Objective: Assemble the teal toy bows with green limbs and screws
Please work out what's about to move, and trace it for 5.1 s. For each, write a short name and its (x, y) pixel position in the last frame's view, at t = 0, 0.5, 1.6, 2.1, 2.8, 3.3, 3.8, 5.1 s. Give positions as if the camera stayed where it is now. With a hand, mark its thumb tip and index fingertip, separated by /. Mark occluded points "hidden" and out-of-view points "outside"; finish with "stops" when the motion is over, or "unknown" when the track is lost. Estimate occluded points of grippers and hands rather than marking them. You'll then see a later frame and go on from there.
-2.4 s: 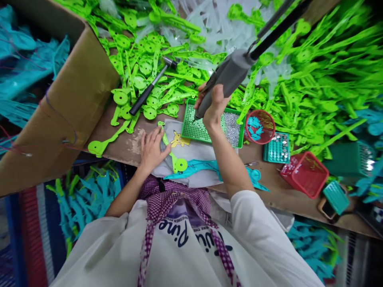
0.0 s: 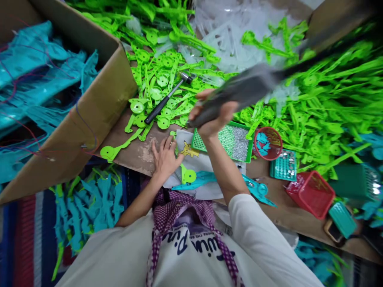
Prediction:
gray electric screwdriver: (238, 92) (240, 102) (228, 161) (247, 150) (273, 135) (244, 120) (245, 109) (214, 124)
teal toy bow body: (211, 178) (211, 178) (211, 178) (211, 178) (210, 171) (215, 171) (216, 173) (227, 173)
green bow limb: (182, 163) (181, 163) (177, 148) (176, 142) (173, 150) stops
left hand: (179, 152)/(178, 141) (178, 152)/(177, 140) (189, 166)/(189, 163) (191, 157)/(187, 152) (184, 162)/(184, 162) (188, 175)/(189, 167) (189, 172)/(190, 168) (189, 171)/(191, 170)
right hand: (213, 101)/(192, 100) (230, 107)/(211, 104) (233, 195)/(195, 166) unknown

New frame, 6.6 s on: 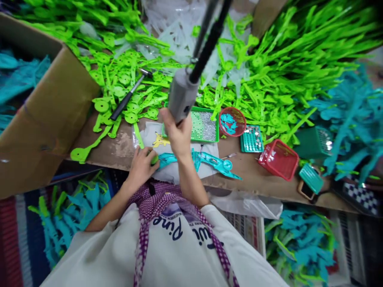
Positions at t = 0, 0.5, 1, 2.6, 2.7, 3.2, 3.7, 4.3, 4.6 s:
gray electric screwdriver: (182, 96) (199, 58) stops
teal toy bow body: (196, 159) (197, 158) (188, 158) (197, 158) (197, 157) (190, 157) (197, 158) (202, 161) (202, 161)
green bow limb: (141, 142) (144, 141) (142, 137) (155, 143) stops
left hand: (158, 160)/(159, 158) (158, 156)/(158, 152) (157, 153)/(155, 152) (148, 234)/(134, 223) (193, 176)/(187, 175) (211, 158)/(218, 156) (201, 155)/(210, 157) (237, 168)/(238, 146) (230, 153)/(221, 152)
right hand: (159, 112)/(160, 103) (172, 161)/(166, 158) (189, 162)/(186, 156) (214, 152)/(211, 154) (214, 151)/(212, 152) (219, 177)/(220, 184) (300, 152)/(294, 144) (229, 142)/(226, 140) (223, 137)/(223, 140)

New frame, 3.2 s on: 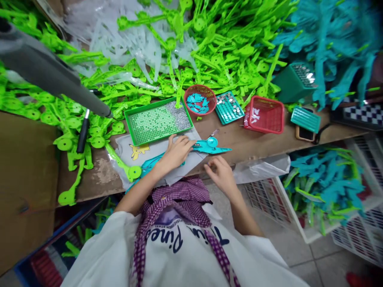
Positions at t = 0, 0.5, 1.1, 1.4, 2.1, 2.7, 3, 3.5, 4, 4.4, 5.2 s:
teal toy bow body: (171, 156) (179, 154) (179, 157) (179, 157) (179, 157) (169, 153) (166, 161) (161, 164) (163, 166) (162, 165) (173, 164)
green bow limb: hidden hidden hidden hidden (176, 96) (208, 18) (224, 145) (204, 131) (208, 129) (213, 139) (217, 131)
small thin hand screwdriver: (212, 134) (212, 134) (212, 134) (212, 134) (212, 134) (212, 134) (212, 134) (210, 137) (245, 136) stops
left hand: (191, 149)/(197, 143) (181, 150)/(192, 148) (209, 153)/(206, 128) (198, 140)/(194, 140) (181, 142)/(180, 142) (194, 149)/(197, 148) (187, 158)/(190, 157) (183, 161)/(187, 159) (184, 161)/(186, 161) (183, 161)/(186, 160) (202, 139)/(199, 140)
right hand: (204, 165)/(209, 170) (255, 113)/(250, 105) (194, 129)/(192, 128) (190, 125)/(193, 127) (181, 97)/(172, 99) (202, 40)/(200, 32) (220, 120)/(221, 120) (217, 137)/(214, 136) (192, 147)/(189, 138) (207, 160)/(200, 148) (207, 141)/(203, 141)

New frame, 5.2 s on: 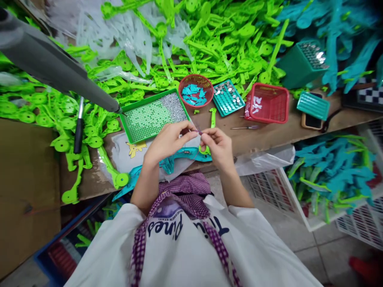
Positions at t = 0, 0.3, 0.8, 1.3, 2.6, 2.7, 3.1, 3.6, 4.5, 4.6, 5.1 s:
green bow limb: (212, 125) (210, 133) (217, 130) (216, 128) (210, 135) (210, 134) (210, 134) (210, 134) (211, 128) (212, 128) (210, 133)
left hand: (196, 134)/(194, 136) (190, 140)/(195, 142) (200, 156)/(201, 157) (216, 149)/(216, 143) (212, 131)/(212, 116) (211, 131)/(211, 116) (211, 133)/(212, 119) (211, 132)/(213, 120) (213, 133)/(213, 133) (211, 133)/(212, 133) (206, 135)/(211, 132)
right hand: (201, 136)/(198, 136) (205, 145)/(205, 135) (207, 153)/(195, 150) (215, 141)/(213, 140) (216, 121)/(215, 122) (215, 121)/(215, 123) (213, 121)/(214, 123) (213, 120)/(214, 119) (213, 121)/(215, 122) stops

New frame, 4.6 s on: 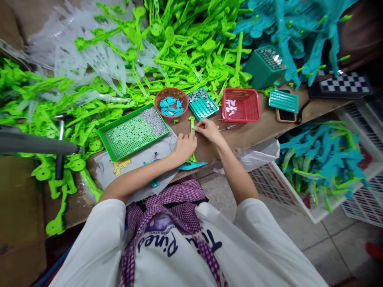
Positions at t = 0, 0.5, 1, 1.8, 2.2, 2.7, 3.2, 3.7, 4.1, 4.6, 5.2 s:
left hand: (192, 140)/(194, 140) (187, 143)/(192, 139) (184, 140)/(186, 140) (191, 144)/(188, 147) (192, 145)/(190, 144) (191, 144)/(190, 146) (193, 145)/(191, 144) (193, 145)/(191, 145) (190, 145)/(192, 143) (192, 150)/(190, 144) (193, 149)/(192, 147)
right hand: (193, 127)/(195, 128) (192, 128)/(195, 129) (191, 127)/(195, 129) (192, 127)/(194, 129) (191, 127)/(195, 129) (192, 141)/(193, 141) (191, 143)/(194, 142) (195, 140)/(195, 140) (201, 138)/(198, 139) (194, 140)/(195, 140) (192, 141)/(194, 144)

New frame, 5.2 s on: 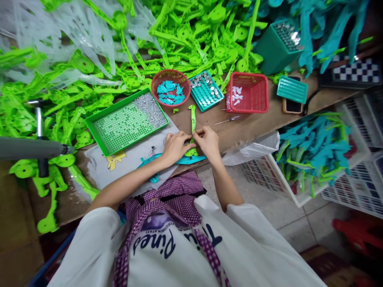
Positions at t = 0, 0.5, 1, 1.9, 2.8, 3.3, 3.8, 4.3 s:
right hand: (193, 133)/(195, 136) (194, 133)/(195, 136) (195, 134)/(194, 136) (193, 132)/(195, 135) (199, 131)/(193, 128) (196, 133)/(192, 131) (192, 136)/(193, 135) (190, 134)/(193, 136)

